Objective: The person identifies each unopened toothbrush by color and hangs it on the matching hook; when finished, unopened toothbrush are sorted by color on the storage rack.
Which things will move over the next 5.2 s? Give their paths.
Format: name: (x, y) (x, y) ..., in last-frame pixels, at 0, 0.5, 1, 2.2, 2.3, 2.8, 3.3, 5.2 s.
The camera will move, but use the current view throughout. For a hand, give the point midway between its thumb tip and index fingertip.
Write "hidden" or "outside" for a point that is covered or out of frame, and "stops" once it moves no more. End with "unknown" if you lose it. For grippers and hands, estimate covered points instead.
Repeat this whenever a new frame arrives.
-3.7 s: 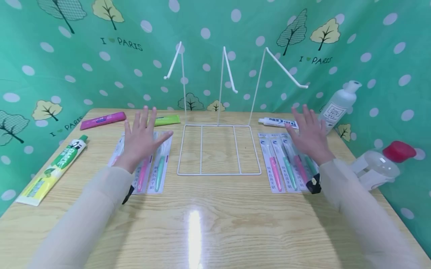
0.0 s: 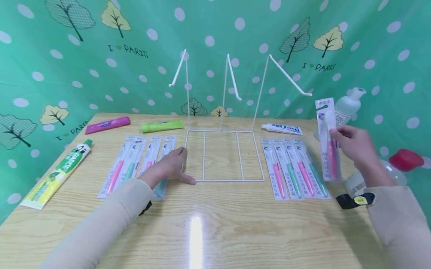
packaged pink toothbrush: hidden (323, 124) (306, 129) (275, 117) (272, 113) (262, 98) (260, 92) (262, 85)

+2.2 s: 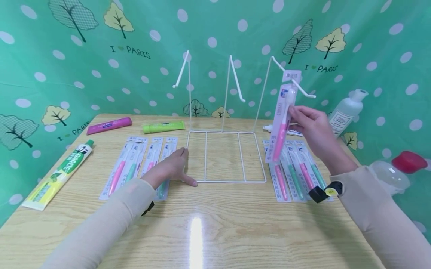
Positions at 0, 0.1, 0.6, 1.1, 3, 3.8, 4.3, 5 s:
packaged pink toothbrush: (283, 118) (280, 114) (267, 99) (265, 94) (266, 85) stops
packaged green toothbrush: (315, 169) (315, 169) (315, 169) (315, 169) (315, 169) (317, 170) (324, 158) (290, 145)
right hand: (287, 110) (284, 105) (272, 89) (270, 85) (312, 161) (312, 163) (322, 151) (292, 142)

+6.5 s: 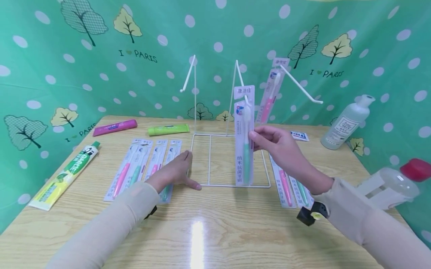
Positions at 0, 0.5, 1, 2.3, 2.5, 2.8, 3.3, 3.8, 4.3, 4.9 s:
packaged green toothbrush: (244, 137) (237, 115) (235, 103) (232, 94) stops
right hand: (247, 135) (239, 109) (236, 97) (233, 92) (234, 92) (242, 94) (274, 107) (313, 136) (313, 158) (306, 168)

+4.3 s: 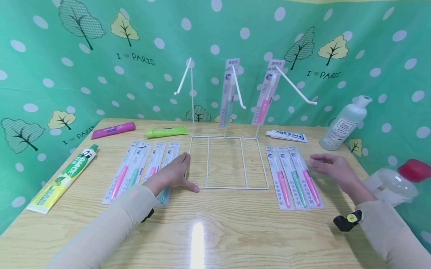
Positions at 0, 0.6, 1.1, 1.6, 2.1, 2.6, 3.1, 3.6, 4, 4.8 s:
packaged pink toothbrush: (305, 176) (305, 176) (310, 175) (319, 168) (326, 152) (325, 139) (303, 139) (298, 137) (292, 127) (274, 107)
right hand: (311, 159) (304, 169) (308, 165) (322, 160) (332, 150) (330, 144) (308, 141) (303, 136) (295, 125) (277, 102)

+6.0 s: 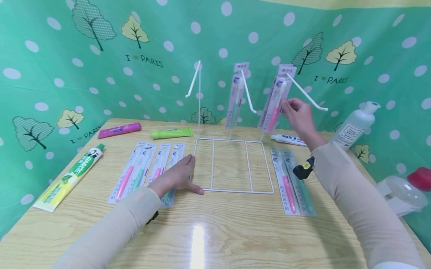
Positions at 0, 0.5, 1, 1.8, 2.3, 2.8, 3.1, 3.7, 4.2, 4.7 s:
packaged green toothbrush: (299, 183) (299, 183) (299, 183) (299, 183) (304, 182) (308, 183) (308, 181) (311, 181) (316, 170) (296, 157)
right hand: (281, 100) (293, 109) (308, 137) (298, 170) (297, 173) (301, 173) (300, 172) (308, 167) (312, 156) (296, 148)

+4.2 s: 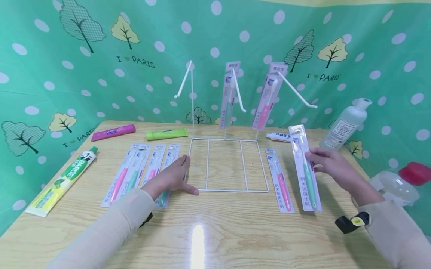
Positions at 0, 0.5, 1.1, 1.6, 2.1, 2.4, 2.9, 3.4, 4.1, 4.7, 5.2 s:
packaged green toothbrush: (305, 168) (283, 155) (265, 144) (245, 147) (236, 139) (232, 127) (229, 112) (228, 105) (229, 102) (229, 98) (229, 98)
right hand: (305, 154) (288, 147) (271, 142) (250, 145) (241, 133) (236, 122) (231, 105) (231, 99) (232, 97) (240, 101) (271, 122)

